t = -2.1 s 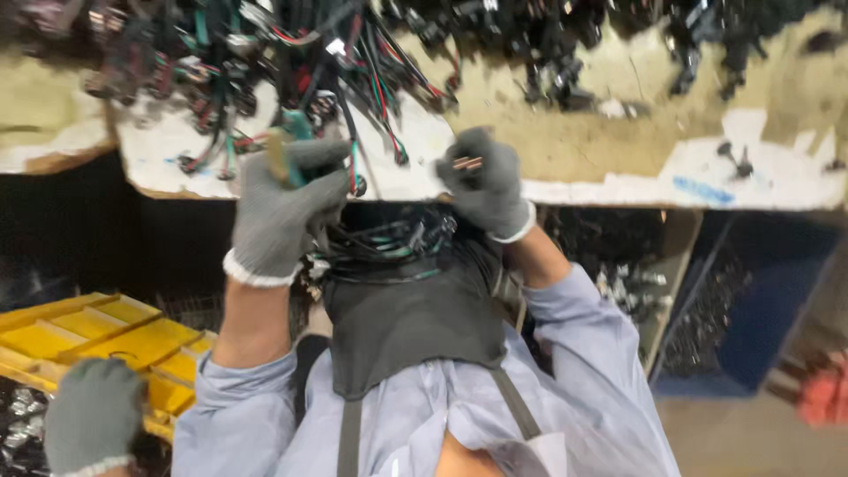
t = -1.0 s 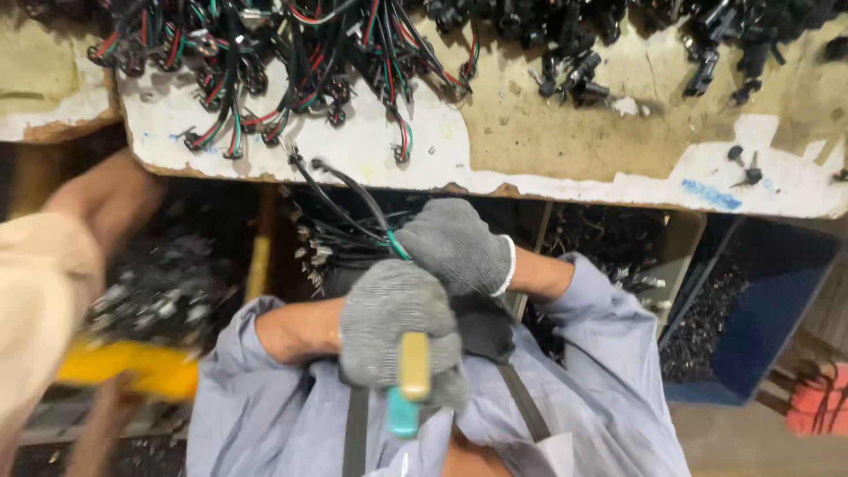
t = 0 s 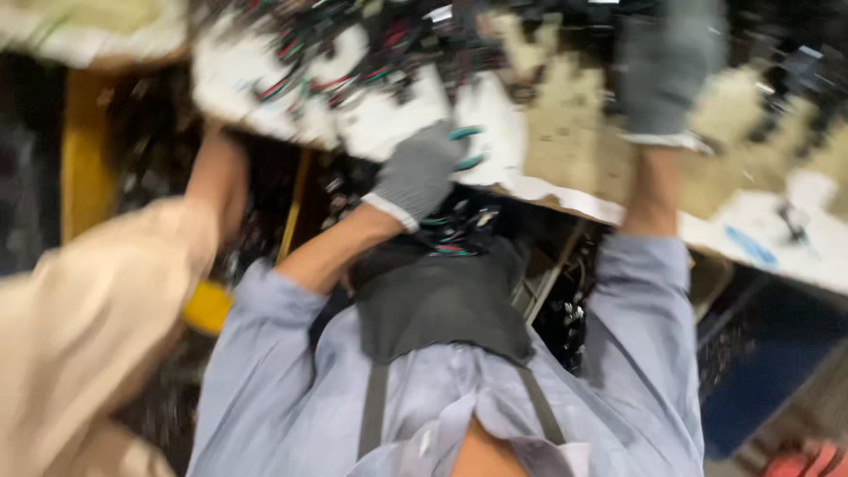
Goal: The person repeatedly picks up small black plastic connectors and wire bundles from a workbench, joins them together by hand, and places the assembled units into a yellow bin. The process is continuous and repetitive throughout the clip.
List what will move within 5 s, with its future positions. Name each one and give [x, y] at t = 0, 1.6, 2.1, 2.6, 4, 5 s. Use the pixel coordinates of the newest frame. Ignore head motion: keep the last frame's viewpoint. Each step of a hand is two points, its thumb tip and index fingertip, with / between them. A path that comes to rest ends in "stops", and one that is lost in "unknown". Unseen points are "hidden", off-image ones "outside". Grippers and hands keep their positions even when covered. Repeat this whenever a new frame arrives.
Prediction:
teal-handled pliers: [464, 148] [399, 326] [441, 73] [462, 148] [448, 135] [439, 134]
black wire harness: [448, 80] [449, 185] hidden hidden hidden hidden
black wire harness: hidden hidden hidden [467, 71] [470, 65] [463, 88]
left hand: [454, 151]/[457, 141] [455, 386]/[462, 370] [461, 90]/[438, 94] [468, 167]/[456, 150] [452, 151]/[442, 146] [473, 162]/[453, 154]
right hand: [640, 13]/outside [433, 287]/[455, 268] [460, 208]/[478, 186] outside [495, 177]/[514, 172] [493, 190]/[515, 179]

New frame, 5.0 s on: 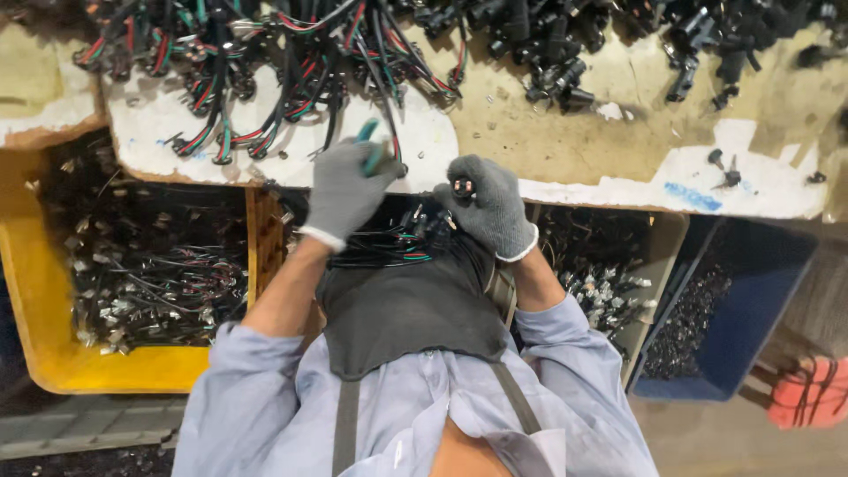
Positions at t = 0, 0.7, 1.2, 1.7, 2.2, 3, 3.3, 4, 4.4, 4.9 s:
teal-handled pliers: [371, 147] [212, 216] [318, 170] [352, 151] [340, 142] [381, 185] [379, 182] [453, 397] [462, 364] [353, 162]
black plastic connector: [464, 188] [410, 225] hidden hidden hidden hidden hidden hidden hidden hidden
black wire harness: [383, 99] [414, 142] hidden hidden hidden hidden hidden hidden hidden hidden
black plastic connector: hidden hidden hidden hidden [461, 155] [425, 206] [429, 224] hidden hidden hidden
black wire harness: hidden hidden hidden [359, 92] [361, 82] [412, 131] [409, 132] [326, 187] [286, 228] [369, 240]
left hand: [409, 168]/[389, 164] [329, 257]/[335, 249] [352, 191]/[347, 179] [362, 166]/[354, 152] [364, 145]/[360, 130] [405, 216]/[420, 186] [416, 222]/[424, 199] [431, 354]/[460, 332] [441, 352]/[442, 342] [354, 169]/[346, 160]
right hand: [436, 191]/[454, 176] [399, 257]/[416, 226] [400, 288]/[402, 256] unknown

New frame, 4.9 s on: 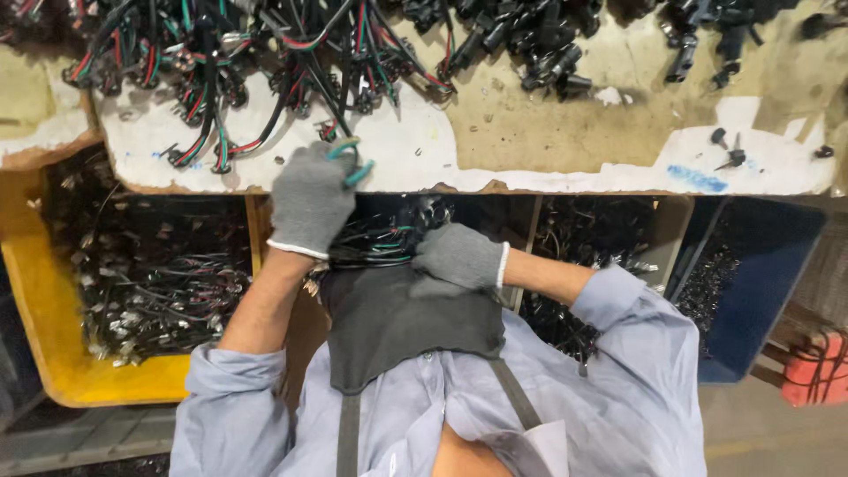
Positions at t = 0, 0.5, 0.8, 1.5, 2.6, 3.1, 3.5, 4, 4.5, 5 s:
teal-handled pliers: [350, 162] [354, 161] [360, 151] [368, 177] [330, 143] [338, 136] [317, 178] [254, 200] [400, 155] [284, 159]
black plastic connector: hidden hidden [542, 64] [431, 209] hidden hidden hidden hidden hidden hidden
black wire harness: [331, 103] [329, 94] [327, 97] [404, 125] hidden hidden hidden hidden hidden hidden
black plastic connector: hidden hidden hidden hidden hidden [521, 66] [425, 202] [415, 221] hidden hidden
black wire harness: hidden hidden hidden hidden [350, 81] [348, 75] [391, 131] [409, 129] [267, 195] hidden
left hand: [352, 169]/[343, 160] [348, 175]/[358, 157] [357, 177]/[356, 163] [411, 208]/[411, 170] [344, 151]/[339, 140] [345, 152]/[348, 136] [372, 211]/[373, 183] [358, 206]/[352, 210] [428, 176]/[418, 152] [322, 164]/[311, 152]
right hand: [417, 292]/[427, 270] [468, 24]/[463, 19] [499, 44]/[512, 41] [407, 262]/[401, 186] [469, 88]/[457, 63] [503, 69]/[513, 5] [413, 225]/[419, 175] [400, 255]/[415, 216] [403, 283]/[389, 245] [527, 39]/[556, 12]

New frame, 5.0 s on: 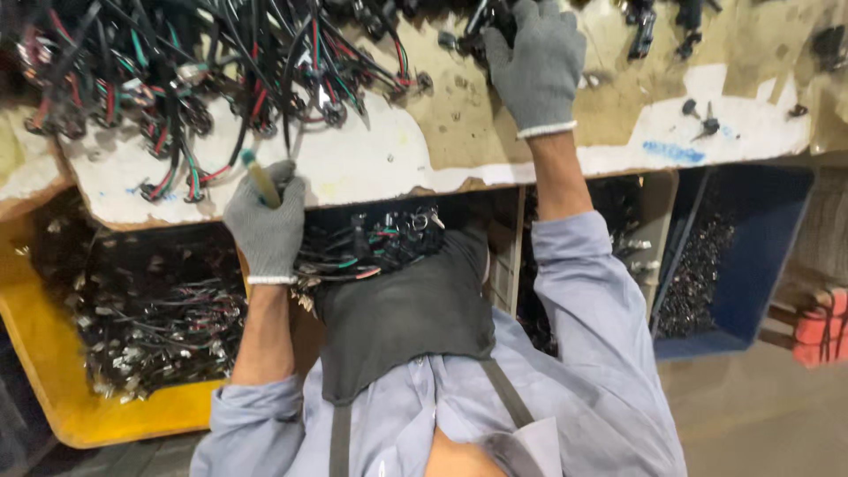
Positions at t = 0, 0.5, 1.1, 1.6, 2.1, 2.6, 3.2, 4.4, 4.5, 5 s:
teal-handled pliers: [260, 178] [277, 172] [267, 170] [308, 161] [337, 172] [343, 174] [361, 137] [391, 151] [370, 157] [369, 201]
black plastic connector: hidden [514, 43] [476, 118] [444, 184] [434, 197] [382, 190] [452, 176] [432, 187] [433, 193] [415, 219]
black wire harness: [288, 106] [276, 109] [297, 117] [314, 109] [322, 109] [325, 109] [325, 80] [339, 104] [334, 102] [378, 127]
left hand: [298, 178]/[286, 167] [298, 177]/[288, 166] [297, 175]/[289, 166] [332, 174]/[319, 175] [350, 185]/[338, 179] [351, 188]/[347, 182] [378, 163]/[359, 159] [380, 168]/[374, 167] [386, 173]/[378, 170] [384, 225]/[369, 218]
right hand: [485, 31]/[509, 1] [507, 55]/[518, 35] [468, 119]/[477, 89] [407, 174]/[417, 171] [417, 198]/[411, 184] [374, 195]/[370, 173] [432, 172]/[438, 157] [410, 190]/[425, 174] [408, 199]/[422, 175] [393, 257]/[397, 212]

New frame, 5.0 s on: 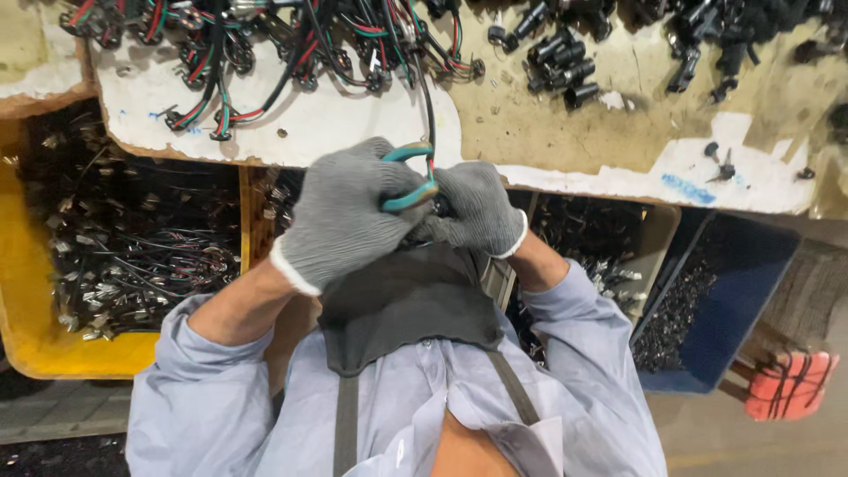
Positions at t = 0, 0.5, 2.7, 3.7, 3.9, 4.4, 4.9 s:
teal-handled pliers: [409, 176] [432, 351] hidden [364, 141] [362, 136] [335, 107] [298, 131]
black wire harness: [428, 106] [350, 205] hidden hidden hidden hidden hidden
black plastic connector: hidden hidden hidden hidden hidden [577, 60] [450, 169]
black wire harness: hidden hidden hidden [392, 88] [393, 83] [383, 77] [365, 90]
left hand: [420, 202]/[405, 193] [436, 339]/[429, 305] unknown
right hand: [412, 238]/[423, 196] [413, 278]/[409, 251] [589, 110]/[594, 95] [613, 136]/[626, 134] [710, 97]/[744, 81] [584, 36]/[602, 31] [425, 165]/[449, 150]

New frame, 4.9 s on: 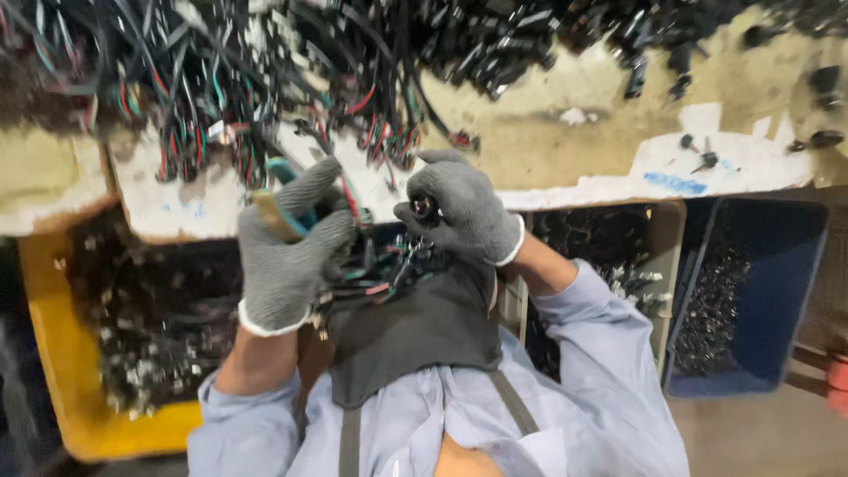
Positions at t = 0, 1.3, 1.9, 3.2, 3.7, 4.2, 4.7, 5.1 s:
teal-handled pliers: [280, 201] [376, 187] [385, 176] [417, 404] [353, 179] [375, 173] [277, 158] [371, 214]
black plastic connector: hidden hidden [503, 72] [386, 254] hidden hidden hidden hidden
black wire harness: hidden hidden [382, 98] [346, 239] hidden hidden hidden hidden
black plastic connector: hidden hidden hidden hidden hidden hidden [487, 105] [423, 229]
black wire harness: hidden hidden hidden hidden [395, 139] [391, 127] [355, 100] [395, 143]
left hand: [350, 216]/[335, 165] [390, 188]/[385, 182] [391, 197]/[382, 182] [432, 367]/[443, 351] [382, 196]/[373, 177] [389, 192]/[373, 170] [340, 181]/[337, 139] [406, 222]/[403, 188]
right hand: [402, 209]/[420, 192] [447, 180]/[450, 161] [487, 85]/[493, 60] [396, 311]/[395, 294] [456, 147]/[467, 123] unknown

